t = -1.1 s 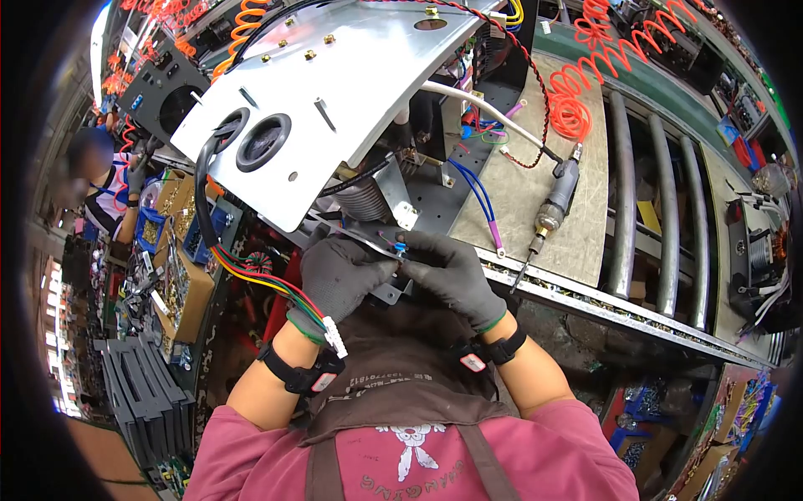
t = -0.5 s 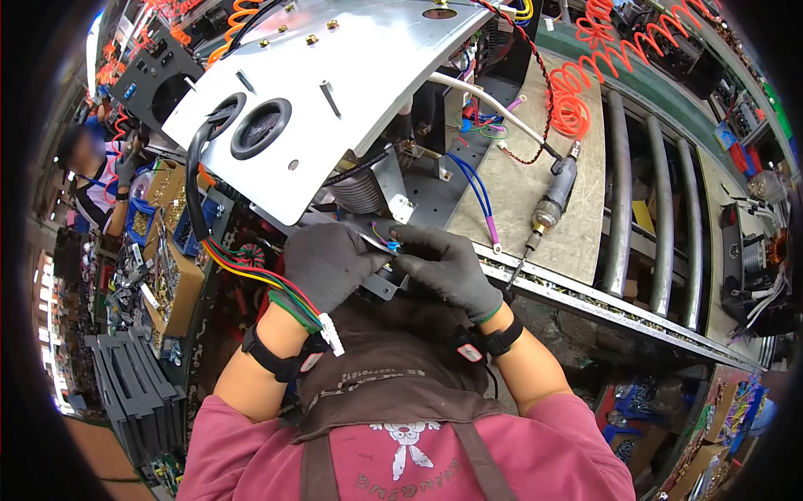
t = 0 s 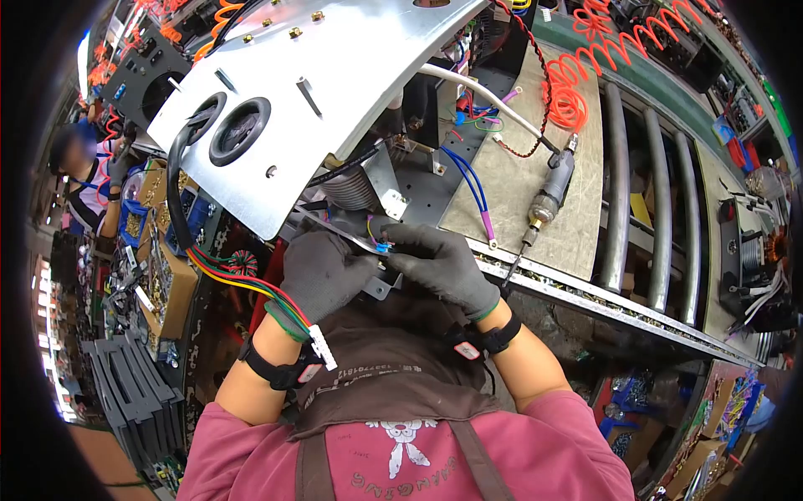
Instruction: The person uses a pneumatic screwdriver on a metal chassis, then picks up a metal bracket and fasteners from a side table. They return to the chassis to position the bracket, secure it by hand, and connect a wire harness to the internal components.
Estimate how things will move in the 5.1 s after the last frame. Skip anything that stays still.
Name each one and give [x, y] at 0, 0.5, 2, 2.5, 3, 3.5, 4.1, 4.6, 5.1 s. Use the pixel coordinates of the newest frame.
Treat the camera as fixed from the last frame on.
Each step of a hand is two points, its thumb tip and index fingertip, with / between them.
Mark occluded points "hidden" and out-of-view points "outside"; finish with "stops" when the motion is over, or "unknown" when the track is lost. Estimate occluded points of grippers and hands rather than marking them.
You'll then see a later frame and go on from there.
left hand: [376, 257]/[369, 246] [362, 261]/[361, 251] [350, 240]/[335, 212] [348, 240]/[337, 215] [348, 240]/[339, 219] [345, 238]/[337, 219] [343, 238]/[335, 216] [339, 248]/[323, 217] [290, 244]/[269, 230]
right hand: [395, 259]/[385, 233] [394, 265]/[384, 242] [381, 249]/[393, 249] [378, 246]/[393, 254] [369, 244]/[395, 254] [381, 250]/[389, 253] [371, 243]/[387, 238] [379, 239]/[387, 232] [397, 276]/[392, 257]

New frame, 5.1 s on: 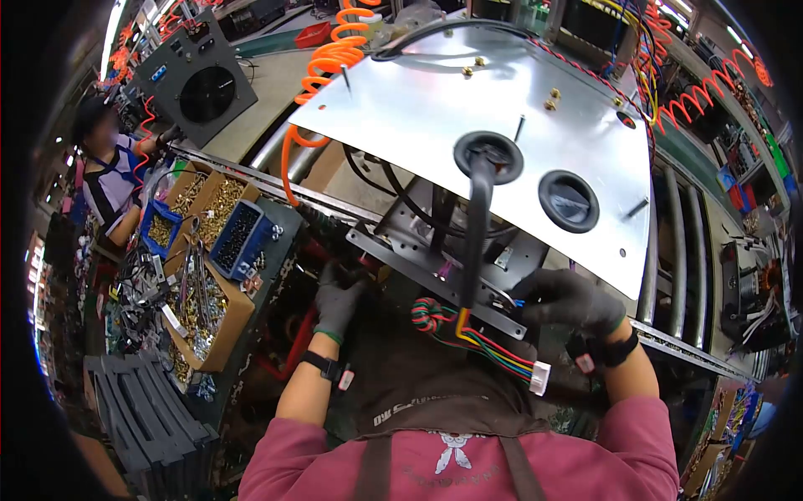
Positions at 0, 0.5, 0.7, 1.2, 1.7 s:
black pneumatic screwdriver with orange coiled hose: [331, 245] [339, 215] [313, 223] [424, 250] [642, 328]
left hand: [361, 279]/[332, 262] [373, 260]/[372, 246] [351, 243]/[349, 237] [453, 400]/[437, 321] [673, 336]/[698, 318]
right hand: [528, 317]/[517, 301] [551, 305]/[545, 288] [593, 314]/[588, 297] [676, 490]/outside [664, 382]/[671, 330]

